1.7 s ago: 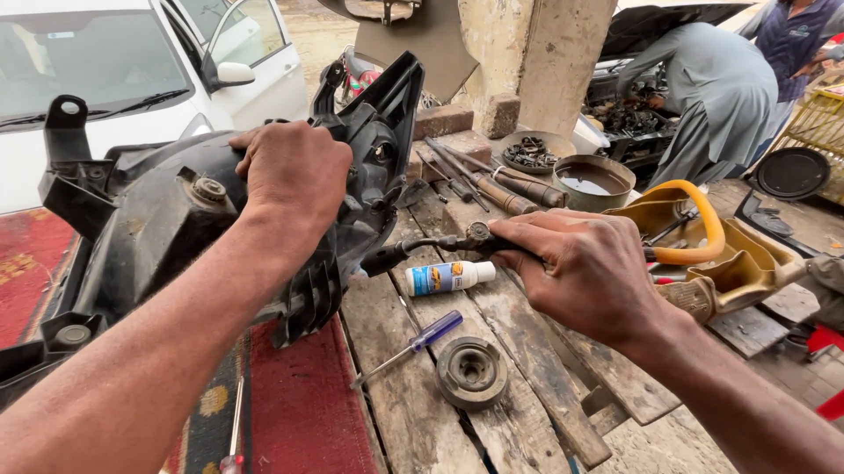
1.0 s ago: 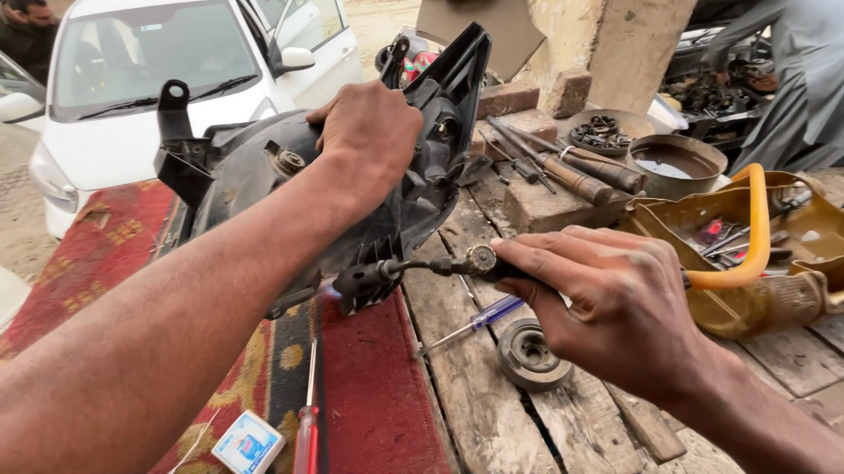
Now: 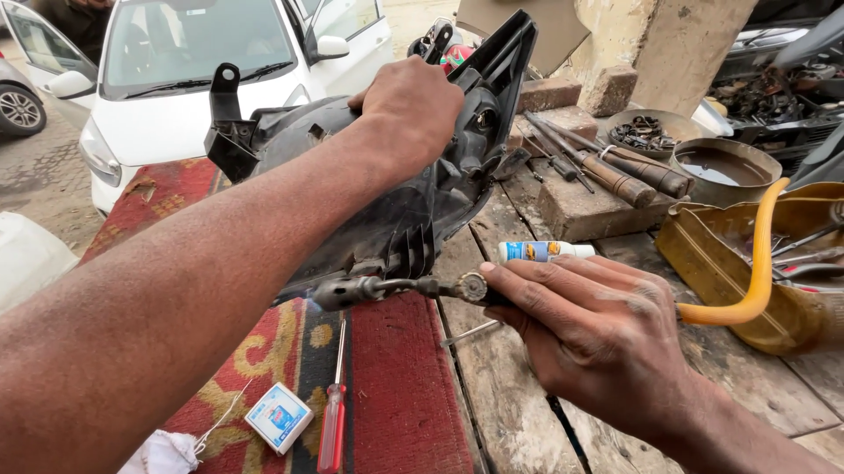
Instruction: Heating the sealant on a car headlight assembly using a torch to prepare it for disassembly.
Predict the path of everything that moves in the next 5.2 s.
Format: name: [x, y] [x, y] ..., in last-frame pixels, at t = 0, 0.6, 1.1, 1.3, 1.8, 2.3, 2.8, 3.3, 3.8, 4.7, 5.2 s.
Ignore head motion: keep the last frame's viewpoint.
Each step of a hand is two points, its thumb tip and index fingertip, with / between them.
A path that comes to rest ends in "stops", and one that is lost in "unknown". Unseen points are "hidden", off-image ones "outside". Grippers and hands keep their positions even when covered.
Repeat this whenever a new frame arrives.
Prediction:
black headlight assembly: [350, 165] [350, 162] [342, 168] [337, 175] [325, 182] [322, 181] [336, 169] [339, 162] [336, 162] [336, 162] [343, 171]
gas torch with orange hose: [471, 288] [552, 239] [597, 191] [606, 177] [633, 82] outside outside outside outside outside outside
left hand: [405, 117]/[410, 120] [406, 115]/[411, 120] [409, 126]/[412, 124] [412, 121]/[418, 131] [409, 126]/[405, 130] [409, 119]/[404, 112] [424, 120]/[408, 100] [427, 117]/[405, 96] [431, 118]/[401, 92] [433, 118]/[403, 95] [436, 123]/[410, 100]
right hand: [488, 303]/[485, 278] [576, 258]/[565, 229] [635, 205]/[614, 174] [641, 190]/[624, 165] [663, 90]/[659, 68] outside outside outside outside outside outside

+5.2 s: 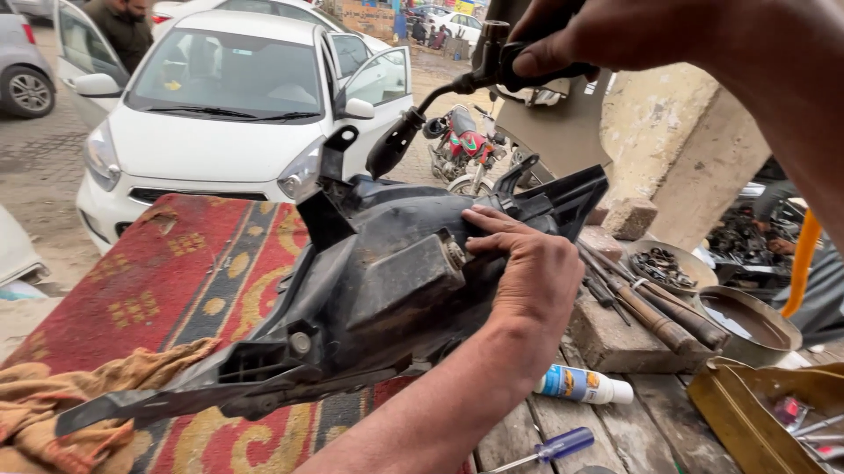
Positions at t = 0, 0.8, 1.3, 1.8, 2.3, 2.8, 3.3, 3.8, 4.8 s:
gas torch with orange hose: [488, 72] [447, 124] [419, 176] [446, 149] [476, 114] [504, 92] [542, 102] [590, 117] [695, 145]
right hand: [522, 68]/[505, 48] [490, 130]/[475, 92] [468, 171]/[432, 139] [495, 147]/[470, 113] [514, 122]/[503, 84] [536, 103]/[521, 66] [560, 112]/[558, 84] [611, 123]/[607, 103] [716, 152]/[715, 138]

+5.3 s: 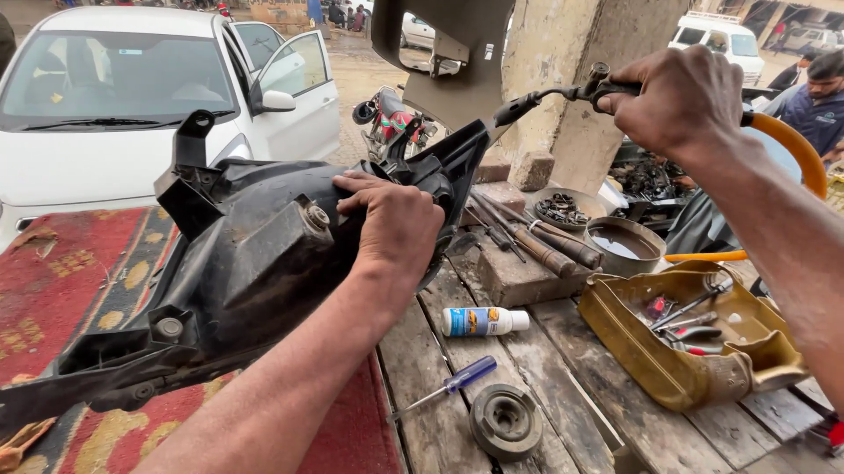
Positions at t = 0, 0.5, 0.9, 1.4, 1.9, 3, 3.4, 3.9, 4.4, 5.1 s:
gas torch with orange hose: [595, 90] [599, 140] [578, 194] [561, 252] [526, 302] [465, 362] [418, 397] [425, 393] [467, 363] [533, 283]
left hand: [394, 201]/[372, 181] [389, 198]/[370, 176] [389, 200]/[373, 179] [392, 196]/[379, 178] [390, 197]/[372, 189] [361, 193]/[360, 199] [354, 195]/[357, 198] stops
right hand: [603, 95]/[611, 74] [608, 149]/[618, 134] [594, 204]/[598, 191] [579, 269]/[574, 246] [551, 322]/[543, 290] [480, 378]/[472, 350] [431, 413]/[430, 382] [435, 403]/[438, 380] [475, 380]/[475, 355] [563, 298]/[546, 277]

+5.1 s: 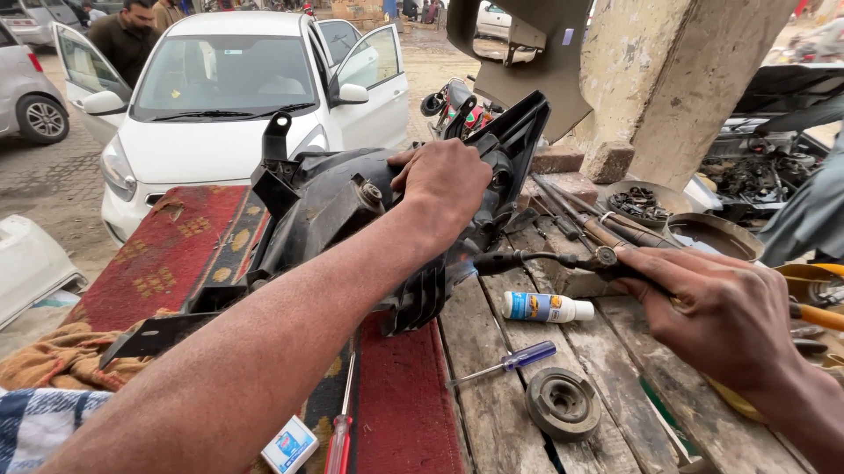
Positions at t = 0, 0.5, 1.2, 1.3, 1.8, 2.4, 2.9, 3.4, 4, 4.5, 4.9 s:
gas torch with orange hose: [603, 262] [643, 195] [677, 71] [685, 51] [608, 28] [522, 39] [478, 39] [416, 32] [374, 42] [330, 92] [317, 118]
left hand: [433, 178]/[430, 180] [432, 180]/[434, 180] [441, 181]/[438, 172] [436, 183]/[436, 167] [448, 178]/[434, 161] [451, 174]/[434, 157] [455, 172]/[434, 155] [449, 177]/[432, 158] [457, 176]/[432, 158] [451, 179]/[430, 160] [449, 177]/[429, 159]
right hand: [634, 279]/[617, 257] [665, 210]/[662, 185] [703, 76]/[699, 56] [704, 56]/[708, 30] [623, 29]/[625, 15] [534, 37]/[535, 25] [491, 35]/[485, 29] [433, 30]/[426, 14] [392, 35]/[383, 24] [358, 86]/[339, 67] [345, 112]/[329, 91]

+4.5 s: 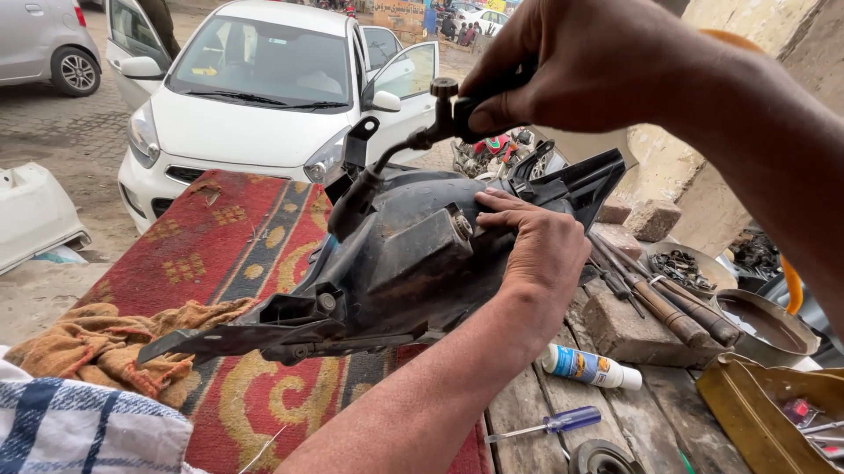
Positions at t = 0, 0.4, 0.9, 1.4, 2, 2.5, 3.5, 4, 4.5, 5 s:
black headlight assembly: [429, 253] [428, 253] [414, 251] [416, 247] [411, 241] [412, 240] [430, 259] [426, 261] [421, 263] [422, 267]
gas torch with orange hose: [443, 124] [427, 151] [454, 173] [473, 216] [449, 225] [451, 236] [472, 125] [532, 79] [597, 106] [656, 133]
left hand: [534, 233]/[511, 206] [533, 230]/[510, 205] [534, 227]/[514, 203] [545, 243]/[558, 241] [541, 258]/[549, 245] [551, 251]/[555, 228] [536, 238]/[519, 210] stops
right hand: [479, 124]/[458, 99] [464, 152]/[445, 124] [500, 176]/[474, 131] [493, 224]/[479, 174] [486, 228]/[468, 188] [490, 237]/[473, 197] [513, 128]/[495, 97] [556, 91]/[544, 60] [615, 119]/[611, 90] [673, 142]/[670, 121]

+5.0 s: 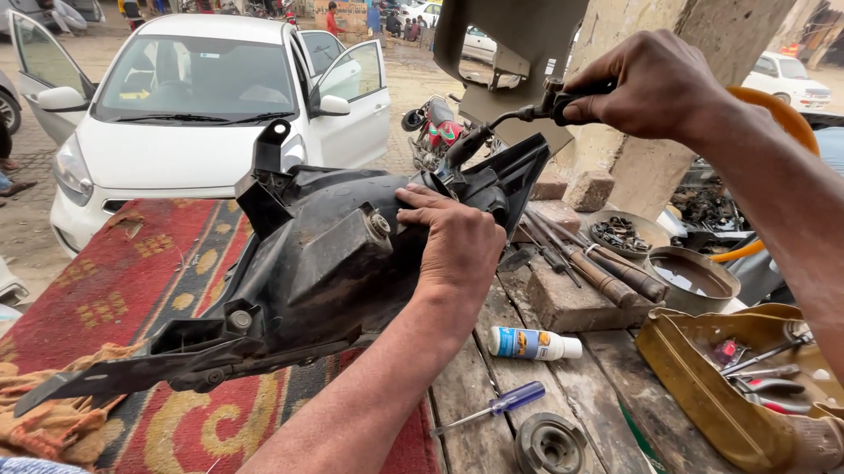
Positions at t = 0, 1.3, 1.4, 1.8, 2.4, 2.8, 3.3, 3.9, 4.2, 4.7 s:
black headlight assembly: [350, 263] [348, 263] [348, 261] [347, 257] [342, 248] [343, 241] [338, 240] [346, 243] [353, 235] [350, 238]
gas torch with orange hose: [550, 105] [685, 145] [683, 156] [661, 213] [650, 257] [628, 277] [603, 305] [561, 339] [518, 359] [499, 382]
left hand: [453, 220]/[435, 199] [441, 219]/[434, 198] [445, 221]/[436, 195] [440, 219]/[434, 199] [431, 212]/[428, 198] [425, 207]/[427, 204] [420, 201]/[413, 205] [418, 202]/[412, 203] [413, 203]/[417, 196] [417, 194]/[414, 195]
right hand: [565, 112]/[561, 93] [692, 154]/[701, 130] [690, 166]/[699, 137] [676, 224]/[679, 205] [675, 274]/[666, 257] [651, 296]/[643, 271] [630, 327]/[622, 293] [580, 363]/[578, 331] [534, 383]/[535, 351] [513, 403]/[517, 373]

